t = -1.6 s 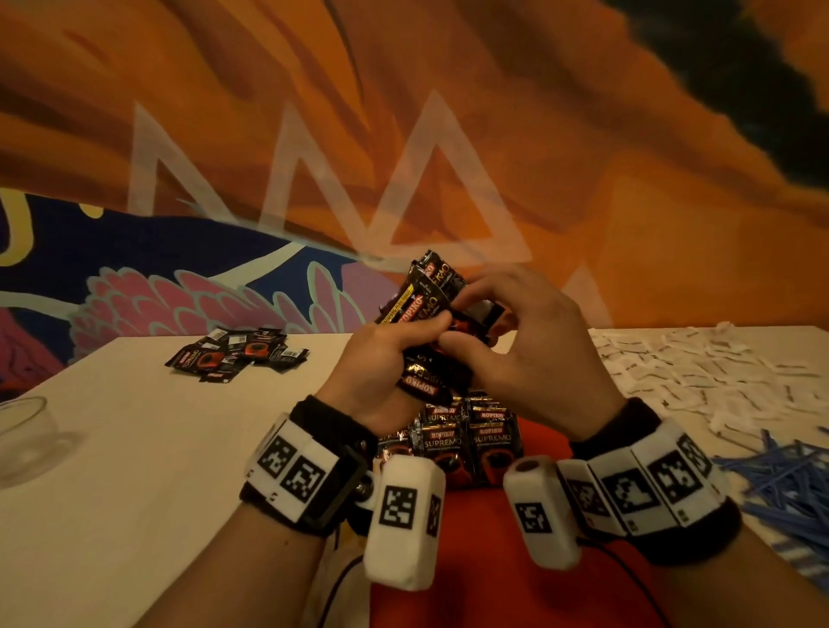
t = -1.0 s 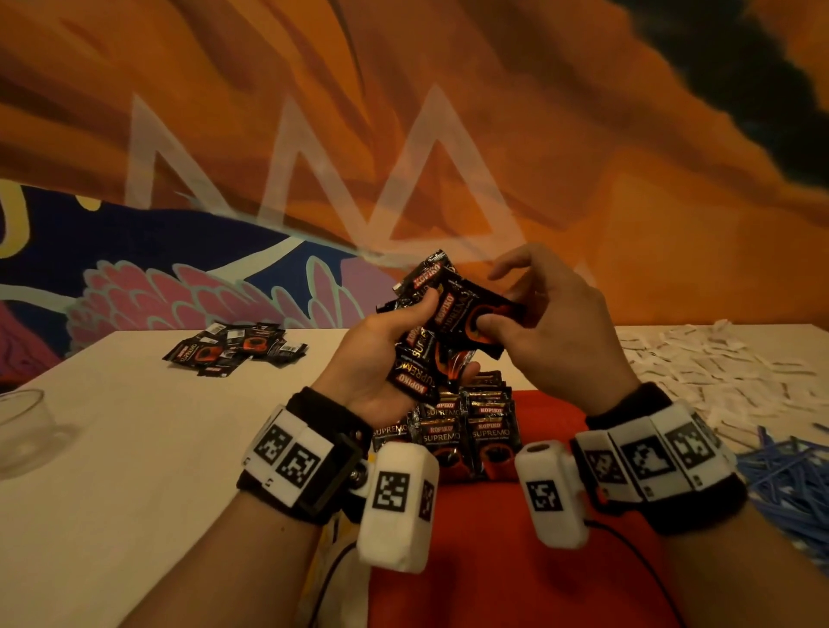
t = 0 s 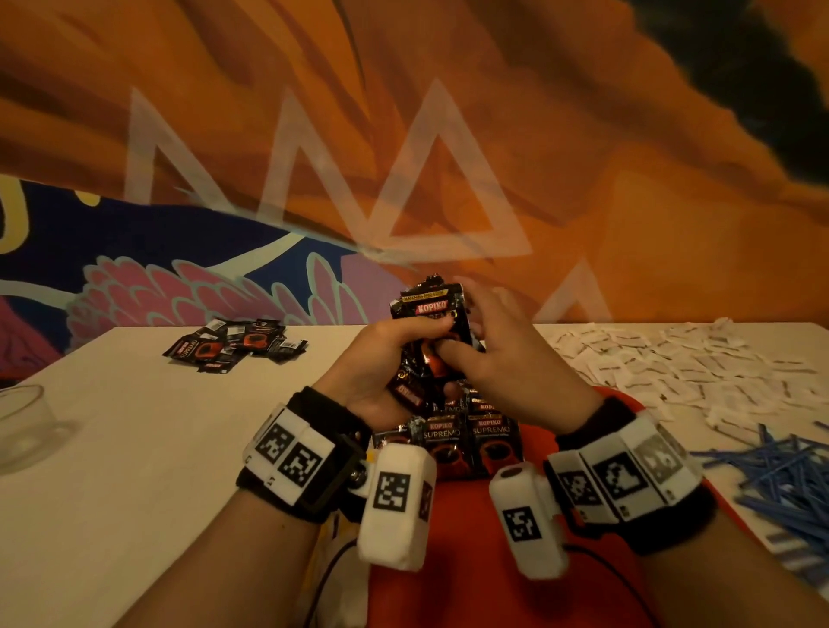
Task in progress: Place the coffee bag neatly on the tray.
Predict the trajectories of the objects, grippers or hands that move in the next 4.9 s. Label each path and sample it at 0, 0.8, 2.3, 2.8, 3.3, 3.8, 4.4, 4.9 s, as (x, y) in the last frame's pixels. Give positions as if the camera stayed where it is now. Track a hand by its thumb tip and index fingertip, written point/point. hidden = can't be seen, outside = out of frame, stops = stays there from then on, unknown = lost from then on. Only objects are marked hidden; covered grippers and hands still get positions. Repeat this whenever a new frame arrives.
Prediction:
bunch of black coffee sachets: (430, 337) (440, 364) (416, 317) (388, 303) (342, 296) (284, 288) (289, 290) (319, 303)
black Kopiko coffee sachet: hidden hidden hidden (435, 332) (430, 346) (401, 466) (390, 463) (394, 453)
left hand: (452, 318)/(473, 320) (471, 348)/(485, 335) (438, 316)/(453, 299) (422, 298)/(420, 272) (373, 269)/(363, 245) (306, 251)/(293, 252) (313, 258)/(299, 247) (333, 288)/(339, 260)
right hand: (436, 337)/(440, 276) (411, 435)/(403, 319) (441, 318)/(458, 282) (444, 343)/(446, 326) (449, 350)/(451, 348) (421, 450)/(427, 452) (412, 449)/(423, 443) (420, 412)/(430, 419)

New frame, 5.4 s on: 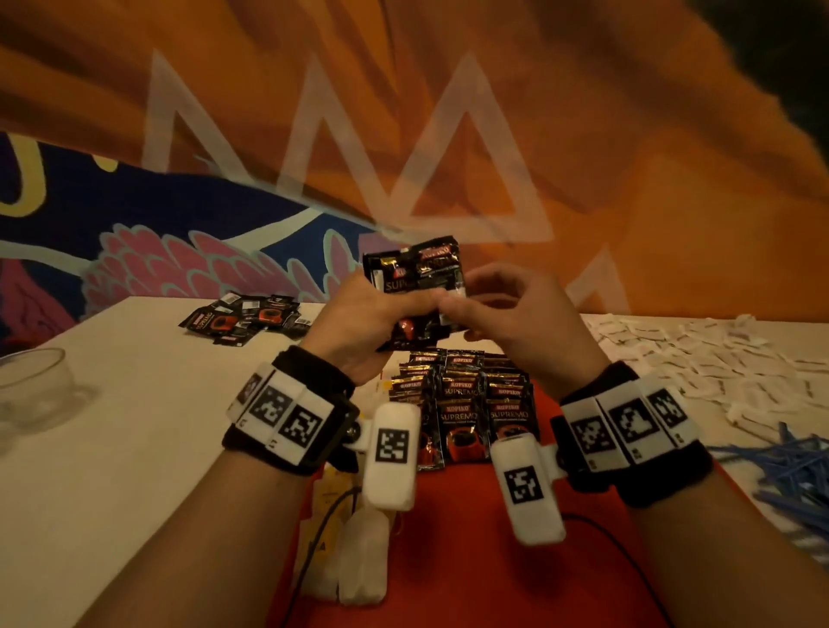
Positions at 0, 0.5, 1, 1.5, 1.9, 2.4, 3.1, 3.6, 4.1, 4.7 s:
bunch of black coffee sachets: (412, 287) (397, 266) (400, 265) (400, 272) (398, 286) (354, 269) (374, 288) (403, 289) (403, 282) (406, 289)
black Kopiko coffee sachet: hidden (477, 272) (460, 293) (455, 303) (456, 339) (474, 438) (465, 443) stops
black Kopiko coffee sachet: hidden hidden hidden hidden hidden hidden hidden hidden (449, 305) (461, 328)
left hand: (440, 298)/(439, 276) (467, 250)/(439, 252) (441, 269)/(438, 250) (438, 273)/(436, 268) (433, 273)/(432, 281) (377, 234)/(385, 238) (402, 249)/(406, 268) (428, 281)/(435, 271) (443, 270)/(443, 260) (447, 275)/(444, 283)
right hand: (441, 298)/(453, 289) (480, 291)/(491, 284) (464, 303)/(483, 281) (466, 323)/(467, 314) (466, 356)/(475, 365) (488, 447)/(500, 447) (476, 447)/(492, 425) (465, 287)/(472, 314) (456, 327)/(456, 314) (469, 354)/(467, 346)

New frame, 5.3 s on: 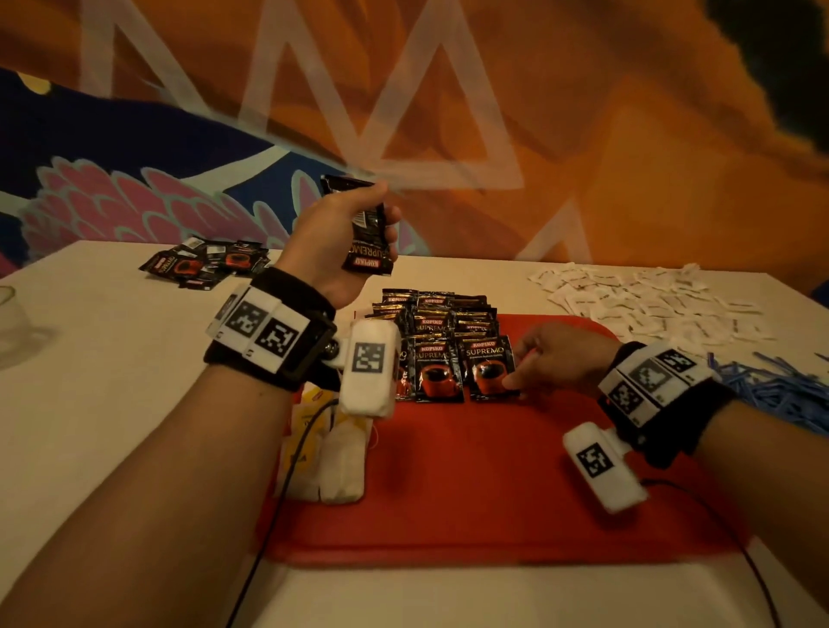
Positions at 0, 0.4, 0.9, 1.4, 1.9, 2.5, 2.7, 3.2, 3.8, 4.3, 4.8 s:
bunch of black coffee sachets: (363, 227) (365, 230) (392, 227) (349, 193) (354, 197) (372, 191) (388, 202) (384, 208) (289, 205) (295, 200) (354, 223)
black Kopiko coffee sachet: hidden hidden hidden (423, 218) (421, 219) (431, 233) (427, 245) (420, 250) (402, 370) (390, 379) (399, 383)
left hand: (386, 187)/(388, 195) (389, 190)/(390, 200) (403, 204)/(408, 202) (392, 163)/(394, 192) (400, 197)/(397, 186) (417, 200)/(420, 194) (423, 206)/(425, 211) (424, 223)/(422, 222) (308, 168)/(315, 178) (315, 168)/(322, 175) (367, 202)/(386, 203)
right hand: (504, 385)/(507, 379) (505, 388)/(509, 373) (460, 284)/(474, 295) (425, 232)/(433, 217) (448, 233)/(460, 189) (425, 255)/(425, 245) (425, 264)/(423, 251) (417, 274)/(420, 264) (421, 379)/(427, 381) (402, 386)/(414, 364) (401, 312)/(414, 313)

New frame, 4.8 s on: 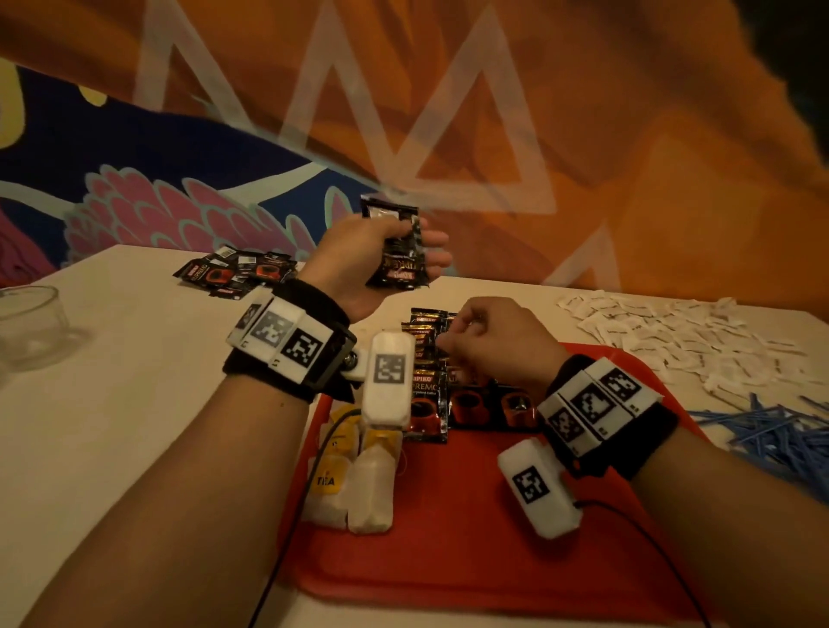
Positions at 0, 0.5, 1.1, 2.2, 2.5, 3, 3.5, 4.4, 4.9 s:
bunch of black coffee sachets: (395, 243) (404, 240) (409, 218) (401, 213) (362, 226) (363, 225) (365, 227) hidden hidden
black Kopiko coffee sachet: hidden (463, 234) (465, 241) (451, 288) (476, 392) (472, 399) (471, 402) stops
black Kopiko coffee sachet: hidden hidden hidden hidden hidden hidden hidden (459, 255) (460, 230)
left hand: (409, 223)/(428, 225) (423, 171)/(449, 210) (459, 217)/(453, 207) (450, 211)/(442, 221) (400, 188)/(400, 201) (394, 183)/(398, 196) (394, 189)/(401, 200) (456, 220)/(450, 217) (458, 226)/(463, 211)
right hand: (435, 334)/(448, 336) (464, 265)/(469, 252) (465, 263)/(468, 252) (458, 312)/(459, 317) (492, 407)/(498, 390) (485, 417)/(497, 389) (479, 417)/(491, 386) (459, 278)/(468, 268) (463, 271)/(483, 256)

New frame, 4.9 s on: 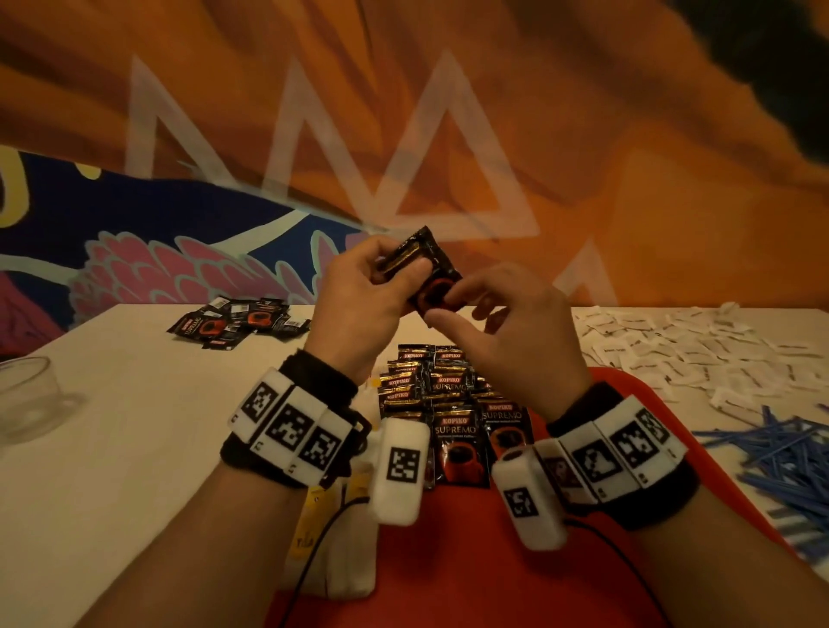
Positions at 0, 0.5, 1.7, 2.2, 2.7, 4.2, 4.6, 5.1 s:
black Kopiko coffee sachet: (422, 272) (436, 305) (520, 451) (514, 448) (511, 447) hidden hidden (508, 445)
bunch of black coffee sachets: hidden hidden hidden hidden hidden (281, 330) (238, 412) (180, 549)
left hand: (422, 267)/(424, 252) (423, 272)/(430, 266) (408, 254)/(416, 264) (409, 256)/(412, 264) (408, 263)/(411, 269) (295, 338)/(284, 320) (237, 449)/(250, 414) (146, 538)/(188, 445)
right hand: (429, 313)/(448, 296) (438, 324)/(436, 301) (528, 465)/(544, 455) (528, 457)/(538, 432) (522, 451)/(535, 426) (341, 379)/(355, 379) (309, 420)/(335, 418) (191, 565)/(223, 526)

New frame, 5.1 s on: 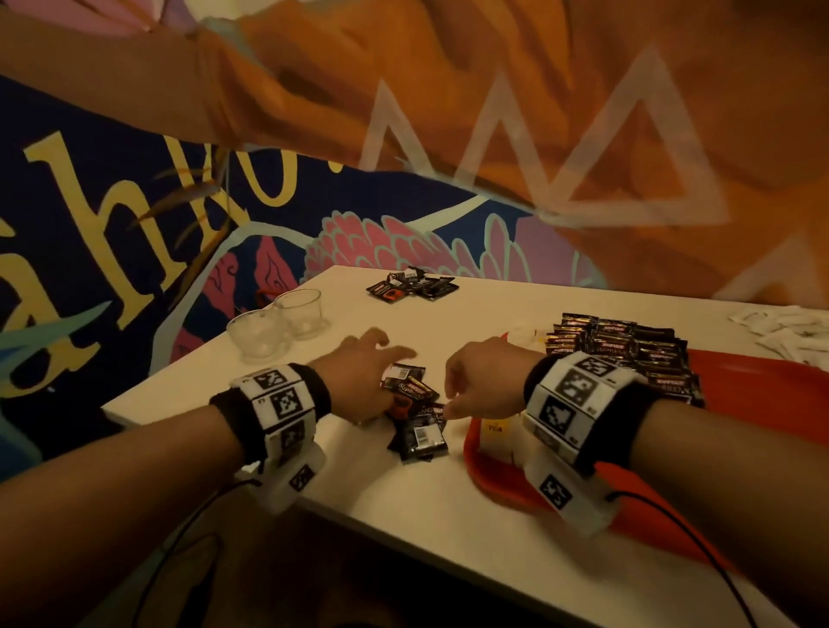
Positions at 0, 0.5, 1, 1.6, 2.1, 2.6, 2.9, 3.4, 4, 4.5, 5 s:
bunch of black coffee sachets: (414, 412) (409, 413) (419, 412) (422, 403) (466, 310) (585, 273) (618, 260) (598, 263) (627, 271) (628, 274) (582, 293)
left hand: (400, 397)/(419, 349) (419, 426)/(404, 404) (420, 410)/(424, 403) (421, 406)/(424, 388) (467, 311)/(458, 285) (593, 275)/(577, 255) (625, 264)/(618, 253) (583, 245)/(600, 253) (625, 281)/(620, 314) (610, 253)/(595, 246) (581, 276)/(612, 278)
right hand: (437, 411)/(449, 398) (426, 458)/(432, 439) (431, 474)/(429, 449) (436, 431)/(436, 416) (490, 328)/(487, 325) (635, 273)/(652, 230) (630, 253)/(619, 266) (601, 271)/(595, 267) (644, 243)/(616, 269) (631, 255)/(611, 255) (596, 287)/(628, 234)

